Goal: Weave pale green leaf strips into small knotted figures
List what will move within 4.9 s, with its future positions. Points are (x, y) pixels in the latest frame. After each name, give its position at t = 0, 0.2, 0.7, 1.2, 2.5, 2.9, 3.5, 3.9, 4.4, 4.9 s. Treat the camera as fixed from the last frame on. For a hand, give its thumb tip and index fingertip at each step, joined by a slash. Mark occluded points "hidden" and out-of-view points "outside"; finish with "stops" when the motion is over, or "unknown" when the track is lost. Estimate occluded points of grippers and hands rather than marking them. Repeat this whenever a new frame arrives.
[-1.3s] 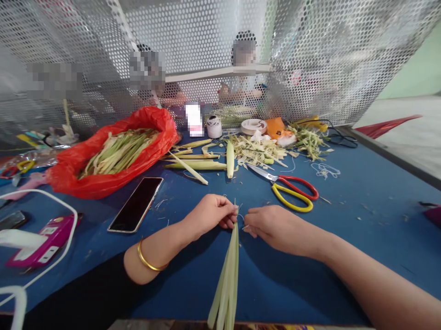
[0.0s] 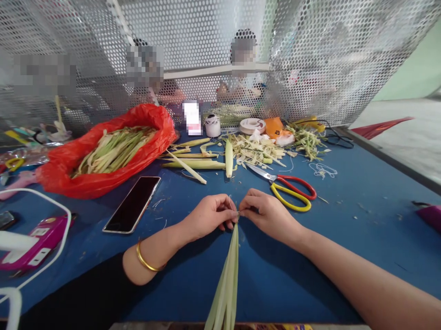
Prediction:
bundle of pale green leaf strips: (229, 275) (228, 273) (228, 269) (214, 258) (212, 255) (212, 257) (213, 259) (215, 260) (211, 255) (211, 252)
short thin white thread: (238, 214) (236, 213) (236, 210) (235, 210) (233, 201) (234, 207) (234, 207) (236, 209) (238, 208) (236, 222)
left hand: (239, 213)/(235, 214) (238, 212)/(233, 211) (233, 214)/(234, 214) (231, 206)/(233, 209) (231, 198)/(229, 203) (234, 201)/(229, 207) (233, 207)/(233, 210) (238, 217)/(238, 220) (239, 208)/(236, 213) (235, 207)/(234, 207)
right hand: (243, 210)/(242, 217) (243, 217)/(242, 223) (242, 209)/(237, 208) (242, 210)/(234, 208) (245, 225)/(240, 224) (242, 220)/(241, 222) (238, 214)/(240, 217) (236, 209)/(236, 212) (240, 209)/(235, 209) (243, 227)/(233, 218)

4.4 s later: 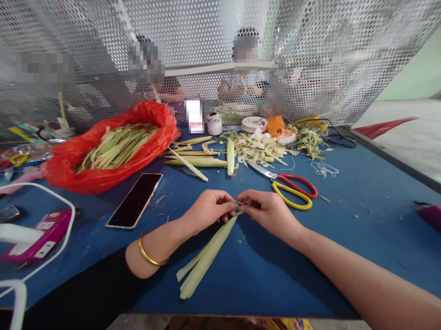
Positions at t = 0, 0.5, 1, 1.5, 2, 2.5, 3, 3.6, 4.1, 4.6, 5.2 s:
bundle of pale green leaf strips: (212, 250) (212, 248) (215, 248) (213, 250) (217, 245) (216, 247) (215, 243) stops
short thin white thread: (238, 205) (237, 218) (238, 217) (237, 216) (240, 213) (245, 218) (242, 213) (241, 211) stops
left hand: (240, 205)/(237, 210) (236, 204)/(235, 204) (230, 208)/(236, 210) (232, 203)/(233, 207) (235, 201)/(232, 206) (244, 214)/(232, 213) (233, 207)/(230, 215) (232, 209)/(231, 215) (225, 198)/(225, 205) stops
right hand: (241, 206)/(236, 206) (243, 223)/(234, 214) (242, 208)/(235, 205) (239, 208)/(232, 208) (245, 206)/(247, 211) (258, 221)/(255, 225) (253, 217)/(253, 222) (251, 213)/(251, 217) (253, 215)/(255, 219) (264, 219)/(264, 223) (262, 215)/(262, 221)

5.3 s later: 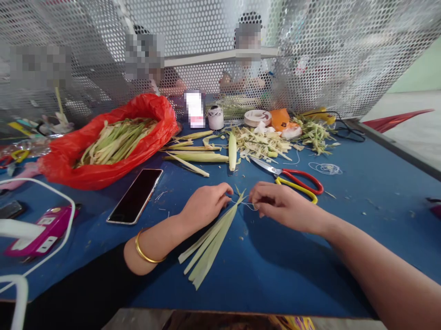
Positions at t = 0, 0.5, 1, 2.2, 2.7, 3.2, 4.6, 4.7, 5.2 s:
left hand: (227, 198)/(231, 201) (244, 196)/(233, 204) (236, 207)/(229, 210) (180, 106)/(192, 104) outside outside (235, 189)/(235, 193) (231, 188)/(231, 191) (233, 204)/(238, 207)
right hand: (259, 208)/(260, 213) (248, 206)/(247, 211) (246, 208)/(247, 215) outside (313, 96)/(313, 102) (305, 102)/(299, 123) (238, 201)/(241, 207) (240, 197)/(243, 202) (246, 185)/(242, 192)

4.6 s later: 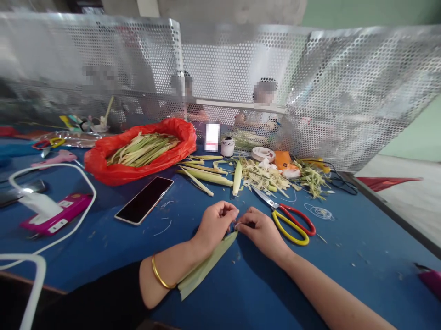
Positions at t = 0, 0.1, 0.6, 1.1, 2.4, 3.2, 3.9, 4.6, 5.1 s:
bundle of pale green leaf strips: (212, 259) (212, 260) (211, 258) (211, 261) (213, 257) (203, 262) (210, 267) stops
scissors with red and yellow handles: (283, 215) (283, 215) (283, 215) (283, 215) (283, 215) (295, 274) (290, 292) (270, 280) (294, 263)
short thin white thread: (235, 225) (235, 223) (239, 221) (240, 221) (236, 215) (228, 215) (227, 216) (227, 216) (228, 208)
left hand: (237, 211)/(236, 215) (233, 209)/(233, 213) (232, 226)/(236, 230) (233, 227)/(233, 233) (227, 222)/(227, 230) (229, 215)/(222, 227) (228, 215)/(224, 227) (228, 216)/(224, 228) (234, 198)/(226, 209)
right hand: (237, 224)/(239, 230) (239, 220)/(242, 226) (247, 209)/(243, 216) (247, 206)/(243, 213) (299, 225)/(288, 216) (292, 275)/(276, 262) (290, 269)/(264, 286) (261, 257)/(247, 268) (290, 263)/(289, 244)

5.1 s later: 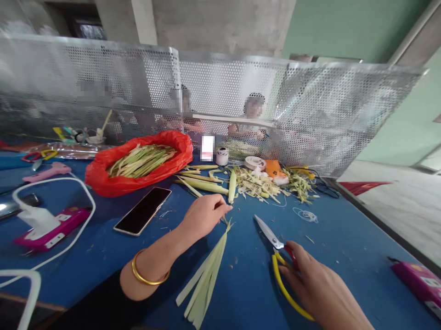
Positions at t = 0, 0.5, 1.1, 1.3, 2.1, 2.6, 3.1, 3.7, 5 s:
bundle of pale green leaf strips: (210, 270) (213, 261) (212, 263) (212, 266) (235, 234) (242, 232) (225, 228) (232, 230) (230, 214)
scissors with red and yellow handles: (285, 261) (267, 255) stops
short thin white thread: (226, 214) (242, 223) hidden hidden hidden hidden hidden hidden hidden
left hand: (231, 205)/(224, 215) (250, 215)/(246, 221) (241, 235)/(221, 229) (232, 236)/(224, 233) (234, 191)/(232, 198) (229, 189)/(235, 189) (228, 207)/(238, 211) (232, 212)/(243, 217) (232, 209)/(236, 209)
right hand: (284, 265)/(282, 247) (249, 216)/(249, 225) (264, 178)/(264, 174) (255, 189)/(254, 186) (228, 213)/(228, 225) (236, 208)/(238, 220) (244, 209)/(240, 207) (244, 212)/(242, 210) (244, 215)/(245, 222)

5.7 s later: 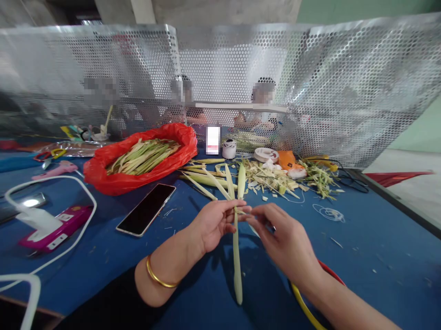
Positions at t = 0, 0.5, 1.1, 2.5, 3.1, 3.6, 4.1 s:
bundle of pale green leaf strips: (236, 216) (239, 217) (236, 217) (234, 216) (241, 218) (252, 233) (232, 215)
left hand: (242, 202)/(248, 204) (241, 199)/(247, 200) (243, 200)/(248, 200) (242, 199)/(251, 202) (250, 206)/(261, 215) (262, 223)/(268, 232) (236, 198)/(244, 197)
right hand: (248, 223)/(246, 219) (254, 219)/(252, 220) (248, 229)/(248, 231) (240, 228)/(241, 237) (283, 203)/(272, 196) (260, 222)/(256, 225) (245, 246)/(232, 240)

